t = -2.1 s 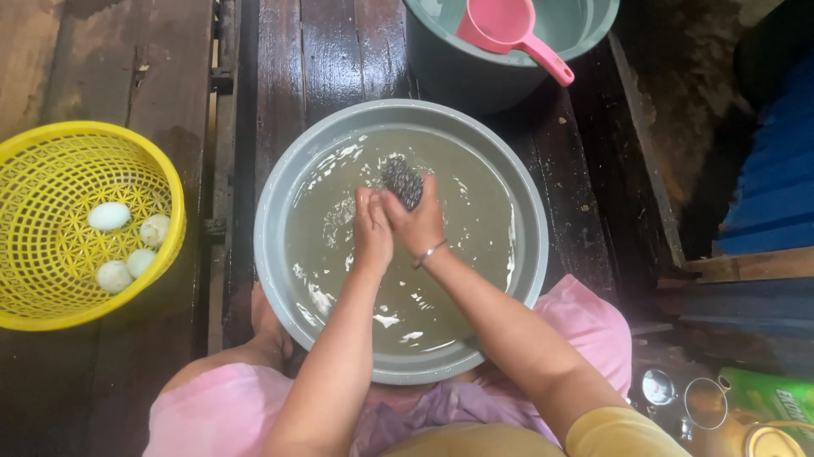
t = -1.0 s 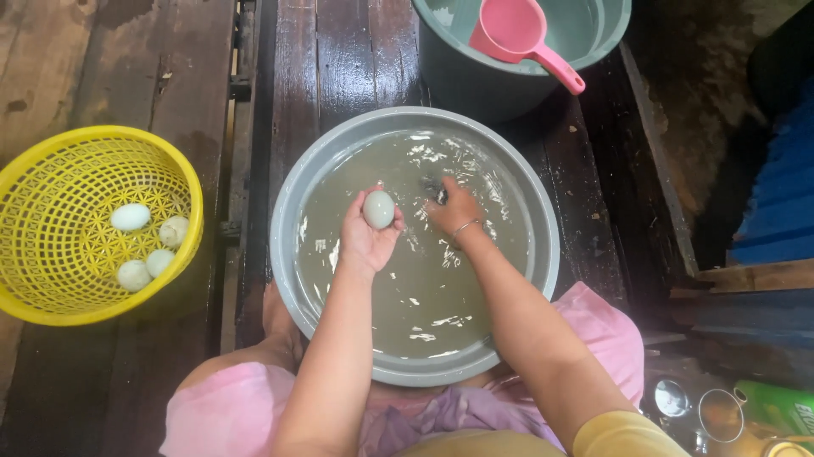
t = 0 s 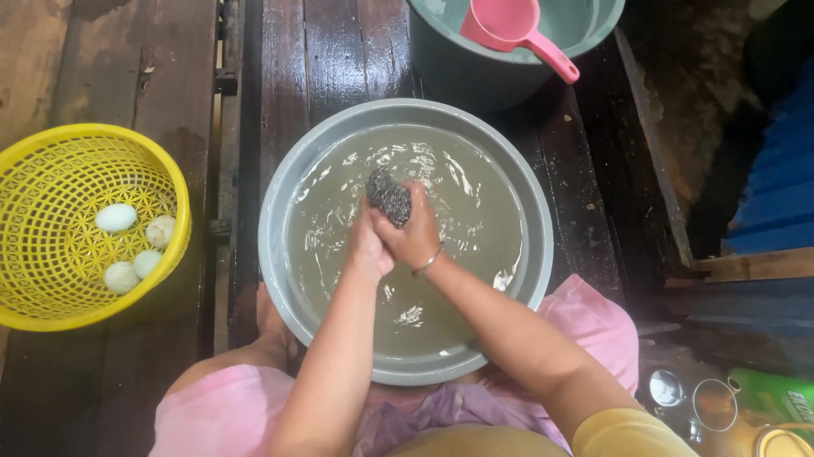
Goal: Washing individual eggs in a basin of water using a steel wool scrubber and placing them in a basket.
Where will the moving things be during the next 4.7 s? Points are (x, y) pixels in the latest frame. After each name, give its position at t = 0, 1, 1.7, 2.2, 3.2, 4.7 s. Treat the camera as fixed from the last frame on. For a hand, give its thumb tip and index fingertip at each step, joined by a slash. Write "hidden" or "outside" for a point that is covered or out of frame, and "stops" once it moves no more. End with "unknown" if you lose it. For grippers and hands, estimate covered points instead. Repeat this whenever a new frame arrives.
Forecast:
steel wool scrubber: (388, 197) (405, 178) (389, 202) (404, 182) (414, 179) (401, 183)
left hand: (364, 195)/(385, 194) (382, 192)/(390, 200) (360, 193)/(384, 202) (380, 203)/(379, 197) (381, 203)/(395, 208) (379, 201)/(381, 191)
right hand: (372, 215)/(400, 186) (394, 193)/(411, 175) (375, 218)/(395, 192) (391, 195)/(409, 177) (401, 194)/(422, 177) (382, 198)/(399, 178)

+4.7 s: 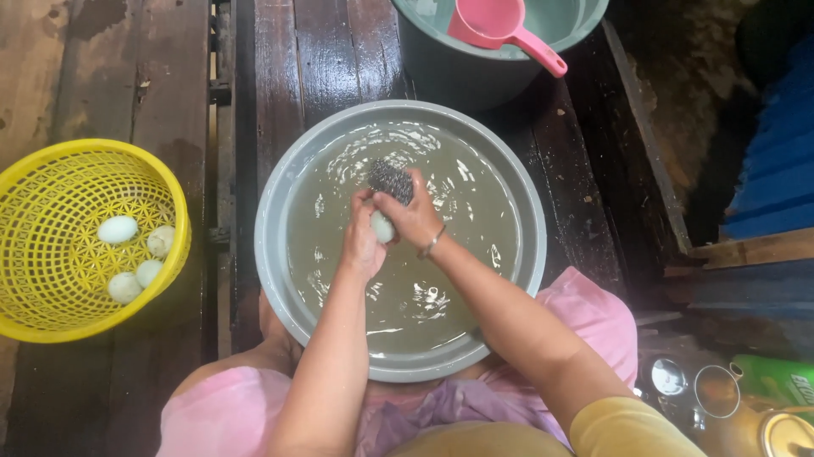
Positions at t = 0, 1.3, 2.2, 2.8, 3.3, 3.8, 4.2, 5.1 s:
pale blue-green egg: (383, 226) (375, 219) (310, 231) (382, 219) (392, 224) stops
steel wool scrubber: (390, 182) (391, 186) (297, 181) (423, 192) (410, 184) (401, 190) (407, 185) (407, 186)
left hand: (370, 200)/(373, 190) (364, 198)/(372, 201) (302, 213)/(314, 193) (373, 204)/(374, 207) (380, 202)/(393, 200) (378, 206)/(389, 208) (387, 206)/(396, 206) (364, 197)/(387, 201)
right hand: (372, 197)/(389, 177) (374, 191)/(394, 180) (299, 214)/(308, 172) (422, 213)/(430, 185) (394, 189)/(413, 177) (387, 203)/(405, 182) (393, 199)/(413, 179) (394, 200)/(416, 176)

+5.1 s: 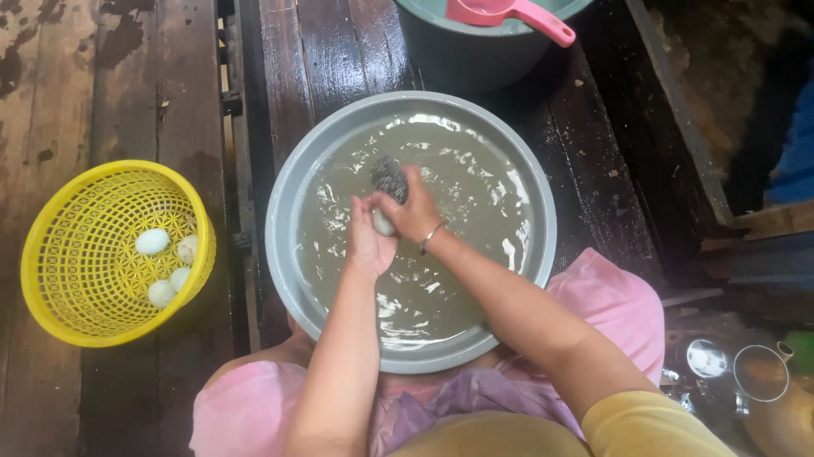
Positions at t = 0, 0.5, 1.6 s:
left hand: (350, 197)/(374, 199) (345, 199)/(378, 195) (391, 256)/(385, 247)
right hand: (376, 198)/(399, 170) (366, 205)/(388, 176) (427, 197)/(439, 195)

